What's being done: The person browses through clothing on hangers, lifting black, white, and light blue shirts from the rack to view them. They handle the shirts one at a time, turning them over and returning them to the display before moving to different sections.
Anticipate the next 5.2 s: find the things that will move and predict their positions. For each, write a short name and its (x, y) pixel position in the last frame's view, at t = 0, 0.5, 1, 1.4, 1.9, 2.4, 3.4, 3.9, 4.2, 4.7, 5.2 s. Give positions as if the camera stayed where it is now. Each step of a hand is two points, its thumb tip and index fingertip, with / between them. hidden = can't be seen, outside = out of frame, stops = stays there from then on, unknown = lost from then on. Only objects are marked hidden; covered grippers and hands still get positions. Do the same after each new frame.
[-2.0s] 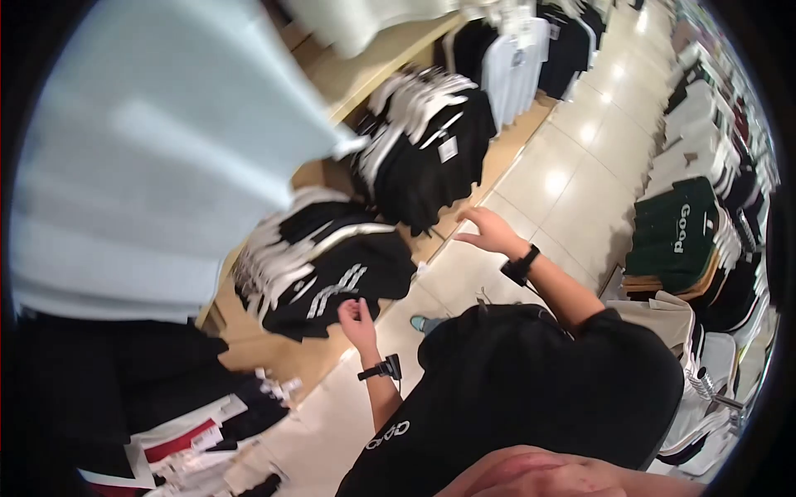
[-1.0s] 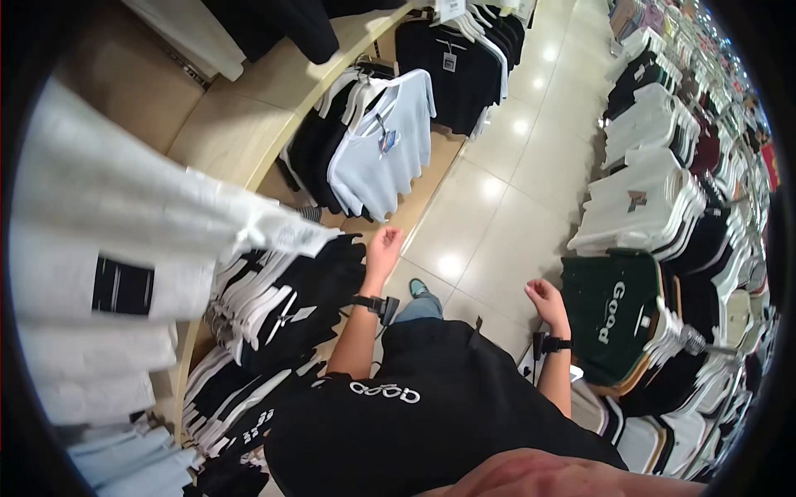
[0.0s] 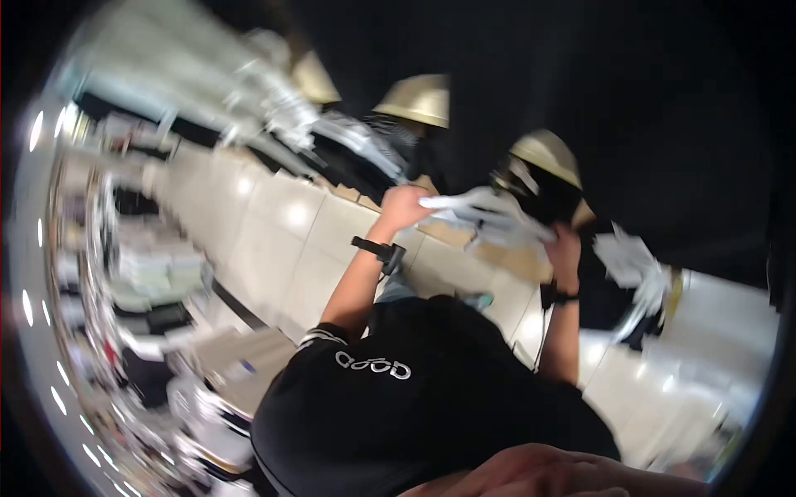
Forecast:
light blue T-shirt on white hanger: (485, 217) (455, 258) (356, 279) (315, 229) (310, 174) (330, 172) stops
dark navy T-shirt on white hanger: (606, 298) (606, 298) (606, 298) (606, 298) (606, 298) (606, 298) (606, 298) (606, 298) (605, 275) (601, 293) (597, 311)
left hand: (440, 210)/(423, 205) (380, 262)/(367, 256) (293, 288)/(287, 291) (266, 219)/(256, 218) (270, 163)/(266, 158) (277, 150)/(272, 137) (398, 309)/(399, 300) (546, 292)/(553, 281) (608, 265)/(617, 251) (633, 228)/(634, 219) (612, 278)/(612, 273)
right hand: (537, 237)/(550, 229) (495, 272)/(505, 280) (364, 266)/(370, 262) (335, 200)/(344, 201) (319, 168)/(324, 168) (302, 207)/(313, 206) (367, 413)/(371, 413) (478, 412)/(477, 414) (564, 371)/(566, 373) (610, 312)/(618, 309) (621, 334)/(624, 337)

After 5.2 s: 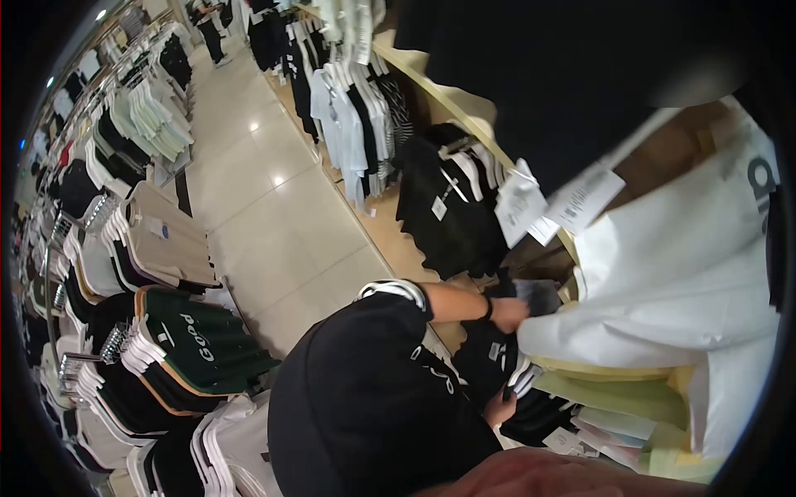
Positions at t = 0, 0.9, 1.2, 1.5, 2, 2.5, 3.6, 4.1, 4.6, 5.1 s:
dark navy T-shirt on white hanger: (488, 358) (317, 221) (278, 154) (255, 123) (274, 82) (288, 76) (298, 81) stops
left hand: (515, 327)/(517, 323) (289, 181)/(276, 182) (247, 130)/(234, 130) (228, 108)/(221, 108) (257, 53)/(252, 54) (273, 51)/(269, 49) (264, 96)/(269, 94) (260, 135)/(260, 140) (279, 201)/(280, 215) (331, 269)/(334, 272)
right hand: (504, 384)/(505, 391) (344, 186)/(354, 186) (295, 119)/(311, 118) (278, 87)/(289, 85) (280, 58)/(288, 61) (287, 55)/(294, 59) (228, 134)/(231, 143) (196, 193)/(198, 201) (217, 249)/(218, 256) (268, 344)/(269, 349)

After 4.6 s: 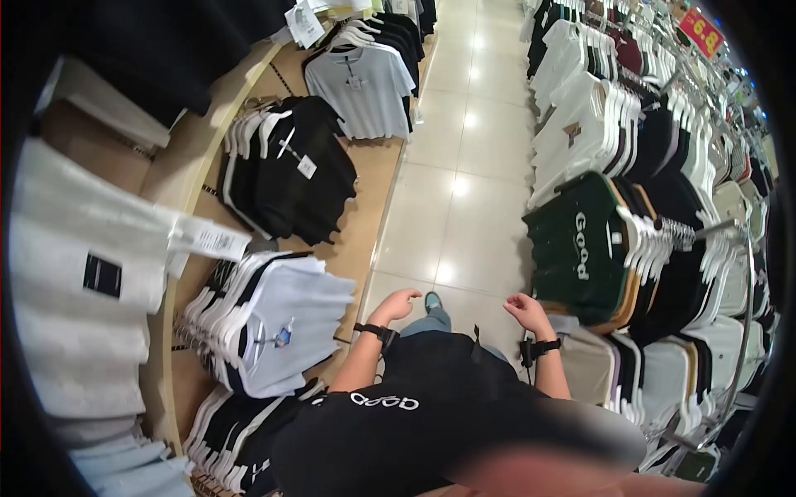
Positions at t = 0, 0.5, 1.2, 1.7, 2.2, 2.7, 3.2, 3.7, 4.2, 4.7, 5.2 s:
light blue T-shirt on white hanger: (292, 326) (292, 326) (292, 326) (292, 326) (292, 326) (292, 326) (292, 326) (292, 326) (292, 326) (289, 335) (330, 294)
light blue T-shirt on white hanger: (358, 91) (358, 91) (393, 82) (371, 87) (402, 88) (445, 139) (354, 155) (317, 165) (306, 174) stops
left hand: (408, 304)/(419, 294) (419, 204)/(419, 205) (348, 79)/(341, 80) (339, 66)/(333, 68) (406, 91)/(396, 103) (457, 138)/(465, 157) (314, 159)/(311, 178) (294, 192)/(287, 205) (285, 345)/(283, 353) (260, 367)/(244, 378) (315, 333)/(311, 342)
right hand: (505, 305)/(509, 302) (514, 184)/(516, 185) (425, 67)/(428, 67) (393, 57)/(392, 53) (407, 59)/(408, 55) (407, 101)/(405, 99) (333, 106)/(334, 104) (318, 121)/(311, 115) (304, 238)/(299, 231) (272, 296)/(271, 289) (330, 245)/(326, 236)

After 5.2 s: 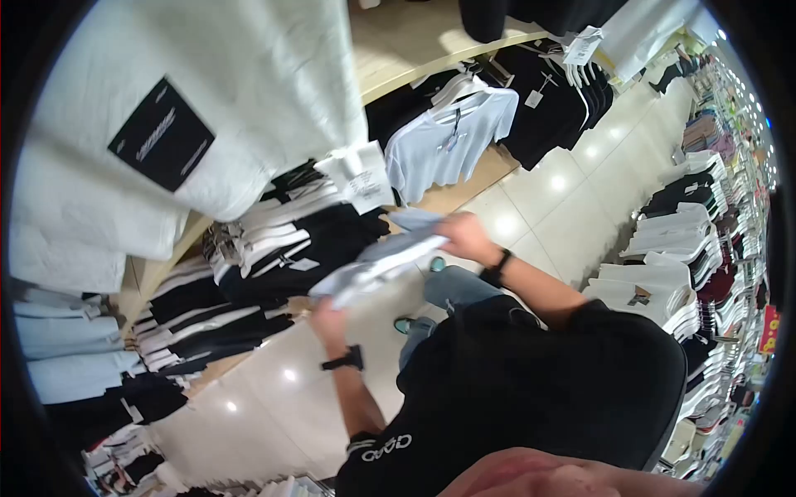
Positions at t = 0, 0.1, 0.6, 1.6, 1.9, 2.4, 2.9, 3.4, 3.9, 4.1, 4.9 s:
light blue T-shirt on white hanger: (379, 263) (423, 258) (506, 177) (482, 217) (464, 248) (471, 247) (493, 242) (497, 204) (457, 160) (447, 153) (450, 151)
left hand: (344, 296)/(333, 301) (404, 282)/(386, 287) (488, 146)/(461, 154) (468, 240)/(451, 254) (445, 285)/(431, 297) (438, 281)/(425, 283) (466, 258)/(451, 265) (482, 200)/(464, 204) (446, 148)/(434, 158) (441, 147)/(424, 150) (271, 289)/(239, 292)
right hand: (436, 245)/(439, 233) (493, 238)/(497, 232) (546, 131)/(552, 133) (512, 162)/(517, 159) (489, 198)/(493, 194) (516, 224)/(522, 221) (538, 208)/(547, 206) (546, 155)/(553, 156) (511, 119)/(512, 115) (503, 119)/(502, 109) (433, 208)/(430, 189)

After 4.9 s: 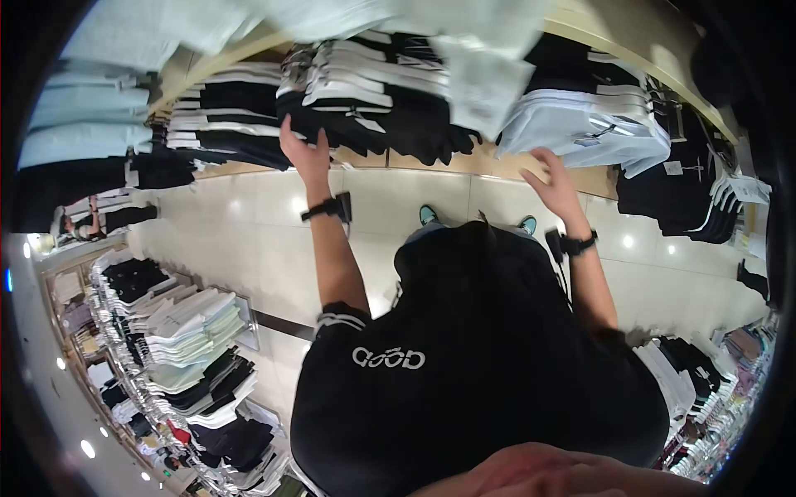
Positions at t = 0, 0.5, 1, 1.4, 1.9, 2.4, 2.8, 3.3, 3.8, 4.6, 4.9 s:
black T-shirt with white tag on white hanger: (373, 124) (394, 135) (434, 200) (392, 162) (385, 133) (414, 194) (449, 226) (500, 237) (574, 259) (653, 203) (649, 164)
black printed T-shirt on white hanger: hidden hidden (365, 124) (365, 124) (367, 103) (388, 160) (434, 194) (528, 229) (626, 276) (694, 195) hidden
left hand: (325, 130)/(293, 115) (324, 131)/(307, 132) (362, 206)/(352, 203) (311, 134)/(300, 123) (319, 115)/(306, 102) (339, 188)/(331, 176) (380, 214)/(372, 200) (463, 229)/(466, 208) (606, 256)/(609, 243) (684, 162)/(688, 153) (680, 140)/(675, 124)
right hand: (525, 171)/(536, 153) (428, 116)/(431, 99) (462, 202)/(470, 196) (423, 125)/(415, 105) (415, 121)/(420, 104) (455, 184)/(454, 165) (488, 216)/(490, 197) (570, 264)/(581, 257) (632, 323)/(640, 321) (703, 234)/(707, 235) (697, 212)/(700, 209)

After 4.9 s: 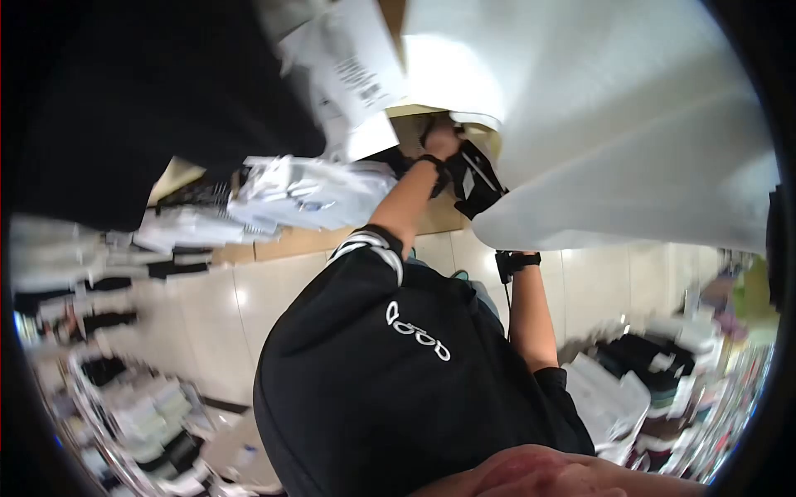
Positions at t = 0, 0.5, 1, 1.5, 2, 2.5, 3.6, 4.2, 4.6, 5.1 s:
light blue T-shirt on white hanger: (311, 201) (311, 201) (315, 201) (327, 219) (256, 299) (170, 275) (147, 258) (151, 244) stops
light blue T-shirt on white hanger: hidden hidden hidden (273, 213) (273, 213) (273, 213) (273, 213) (286, 207) (293, 227) (253, 273)
black T-shirt with white tag on white hanger: (473, 178) (456, 194) (455, 206) stops
left hand: (464, 137)/(454, 122) (406, 194)/(397, 183) (250, 205)/(236, 197) (257, 241)/(250, 236) (211, 300)/(206, 305) (146, 265)/(144, 267) (159, 256)/(148, 256) (243, 208)/(232, 188) (252, 232)/(240, 228) (223, 298)/(211, 292)
right hand: (510, 212)/(521, 205) (486, 212)/(492, 197) (351, 190)/(355, 171) (371, 208)/(376, 208) (265, 269)/(279, 261) (171, 250)/(181, 245) (191, 251)/(194, 235) (322, 195)/(335, 182) (345, 200)/(347, 191) (273, 261)/(281, 259)

